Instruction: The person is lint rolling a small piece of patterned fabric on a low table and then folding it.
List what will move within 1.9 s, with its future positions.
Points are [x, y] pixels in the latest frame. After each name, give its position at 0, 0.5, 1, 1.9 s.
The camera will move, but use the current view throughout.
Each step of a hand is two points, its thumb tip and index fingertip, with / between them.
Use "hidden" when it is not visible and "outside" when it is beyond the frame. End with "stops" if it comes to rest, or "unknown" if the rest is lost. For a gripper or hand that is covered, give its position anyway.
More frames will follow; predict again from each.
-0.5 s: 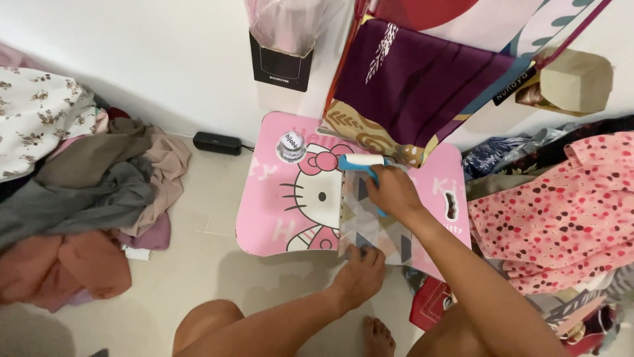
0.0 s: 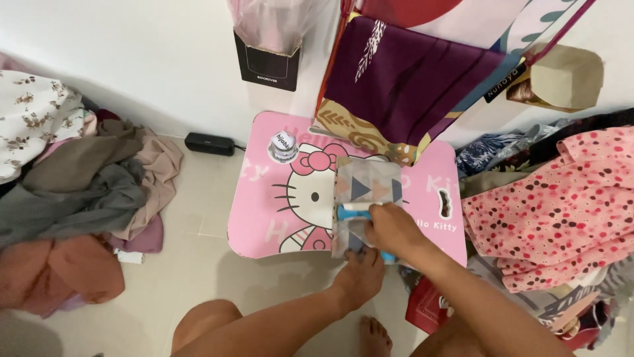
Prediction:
blue-handled lint roller: [362, 215] [374, 188] [388, 205] [398, 229]
left hand: [365, 274]/[375, 260] [373, 273]/[378, 257] [376, 286]/[393, 263] [355, 269]/[362, 255]
right hand: [370, 223]/[376, 229] [378, 195]/[386, 201] [396, 211]/[402, 217] [403, 241]/[407, 235]

